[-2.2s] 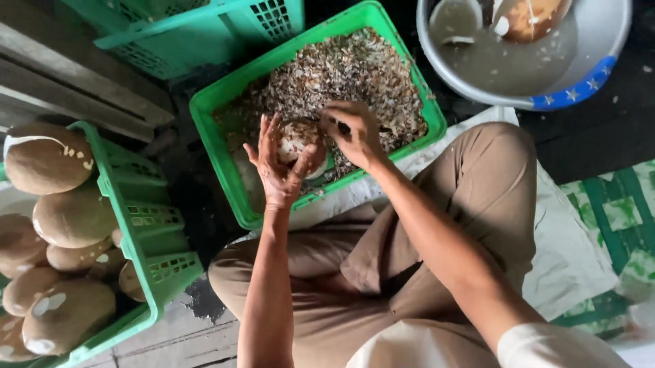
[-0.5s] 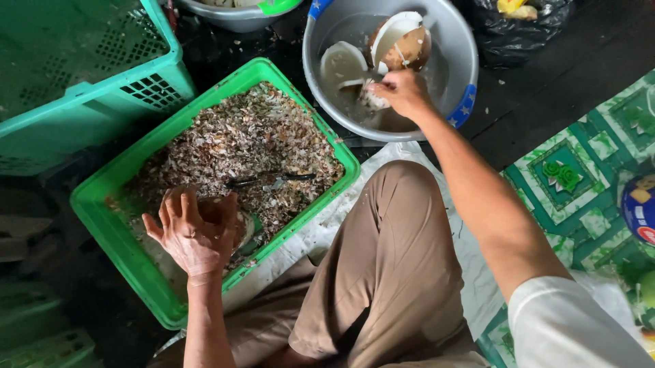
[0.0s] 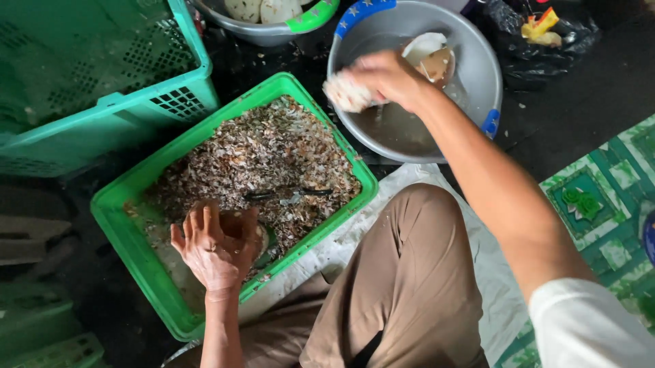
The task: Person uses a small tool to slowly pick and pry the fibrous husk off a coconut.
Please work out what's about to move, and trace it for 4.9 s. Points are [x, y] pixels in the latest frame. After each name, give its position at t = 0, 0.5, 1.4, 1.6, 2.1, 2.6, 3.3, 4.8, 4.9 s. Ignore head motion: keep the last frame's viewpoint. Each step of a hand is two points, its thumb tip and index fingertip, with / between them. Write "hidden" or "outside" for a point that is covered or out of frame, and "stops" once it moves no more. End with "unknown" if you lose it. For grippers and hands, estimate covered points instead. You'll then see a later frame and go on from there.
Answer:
white coconut flesh chunk: hidden hidden hidden [396, 127] [402, 121] [402, 122] hidden [344, 59] hidden
right hand: [345, 76]/[353, 86] [418, 120]/[422, 122] [403, 136]/[405, 129] [396, 141]/[390, 131] [398, 111]/[401, 98] [400, 114]/[393, 100] [371, 84]/[384, 53] [362, 41]/[352, 44] [352, 12]/[339, 23]

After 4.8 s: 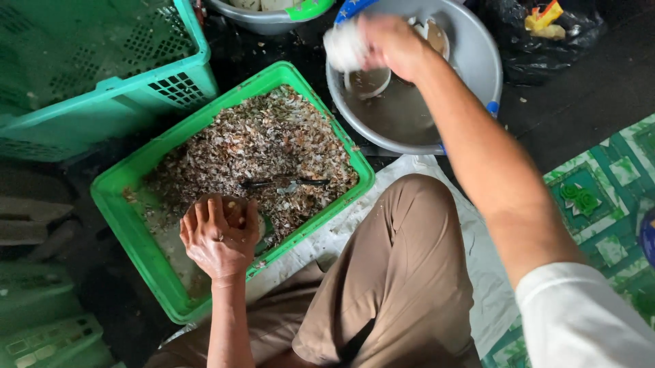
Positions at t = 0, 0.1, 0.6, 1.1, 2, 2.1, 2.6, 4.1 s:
whole brown coconut: [231, 218] [229, 218] [230, 213] [230, 214] [231, 215] [229, 215] [232, 213] [199, 232]
small white coconut flesh piece: hidden hidden hidden [378, 102] [370, 100] outside hidden hidden
left hand: [252, 199]/[222, 202] [251, 198]/[222, 204] [253, 201]/[224, 199] [253, 200]/[221, 197] [250, 197]/[223, 203] [249, 198]/[223, 203] [253, 200]/[223, 196] [185, 213]/[172, 200]
right hand: [363, 28]/[353, 32] outside/[341, 10] [403, 110]/[407, 104] [380, 104]/[378, 88] [371, 89]/[365, 81] outside [377, 92]/[376, 95] [183, 191]/[176, 190]

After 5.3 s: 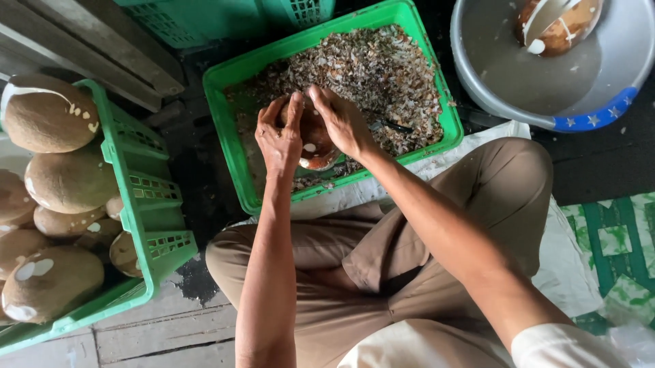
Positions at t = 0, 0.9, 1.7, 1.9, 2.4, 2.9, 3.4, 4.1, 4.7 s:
whole brown coconut: [309, 133] [316, 140] [321, 132] [317, 137] [313, 142] [308, 143] [310, 144] [311, 155] [321, 143]
black metal peeler: [390, 125] [390, 125] [365, 112] [363, 112] [350, 108] [348, 105] [334, 116] [288, 149] [315, 116]
left hand: [301, 94]/[292, 99] [307, 99]/[290, 92] [343, 146]/[308, 102] [340, 147]/[300, 109] [339, 162]/[304, 109] [330, 160]/[288, 108] [332, 163]/[287, 105] [320, 145]/[292, 119] [348, 154]/[297, 119]
right hand: [314, 93]/[309, 105] [330, 99]/[322, 104] [389, 118]/[387, 110] [386, 122]/[383, 105] [362, 125]/[358, 112] [351, 115]/[349, 104] [340, 124]/[337, 115] [301, 144]/[298, 136] [328, 116]/[322, 115]

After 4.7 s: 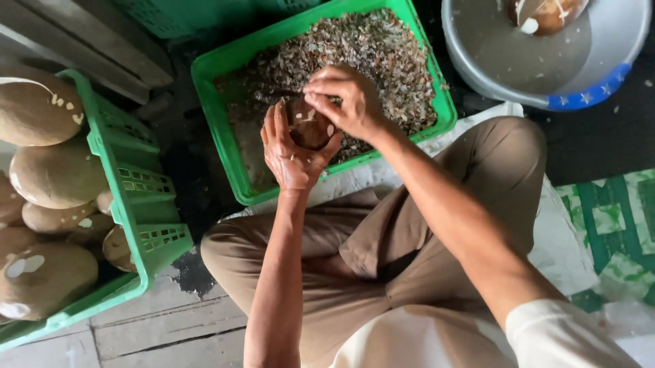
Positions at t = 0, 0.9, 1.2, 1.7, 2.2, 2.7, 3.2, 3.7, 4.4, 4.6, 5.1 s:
black metal peeler: [299, 95] [300, 87] [307, 89] [323, 84] [338, 85] [303, 96] [326, 83] [334, 86] [299, 99] [319, 88] [328, 94]
left hand: [338, 137]/[283, 103] [338, 139]/[286, 94] [339, 138]/[290, 94] [341, 133]/[289, 93] [341, 141]/[291, 89] [343, 132]/[294, 95] [345, 136]/[291, 95] [345, 130]/[291, 91] [338, 132]/[292, 95] stops
right hand: [314, 96]/[308, 96] [310, 94]/[309, 93] [307, 94]/[308, 96] [322, 96]/[320, 97] [334, 101]/[330, 99] [306, 100]/[307, 100] [327, 93]/[326, 91] [324, 94]/[323, 93] [302, 105]/[300, 103] [317, 96]/[317, 97] [321, 104]/[318, 102]

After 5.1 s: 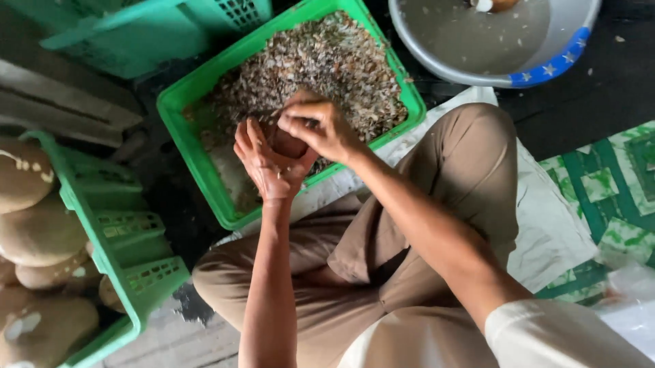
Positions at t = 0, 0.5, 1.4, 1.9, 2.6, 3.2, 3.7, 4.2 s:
black metal peeler: [279, 119] [295, 100] [279, 105] [287, 106] [266, 125] [287, 98] [296, 115] [285, 109]
left hand: [312, 148]/[256, 122] [321, 151]/[252, 101] [307, 142]/[261, 113] [312, 139]/[263, 115] [306, 144]/[266, 122] [308, 143]/[263, 116] [312, 149]/[259, 108] [308, 144]/[256, 113]
right hand: [283, 125]/[281, 123] [301, 106]/[292, 104] [287, 106]/[287, 106] [289, 113]/[286, 114] [276, 127]/[278, 129] [292, 101]/[291, 101] [296, 124]/[296, 128] [287, 116]/[287, 115]

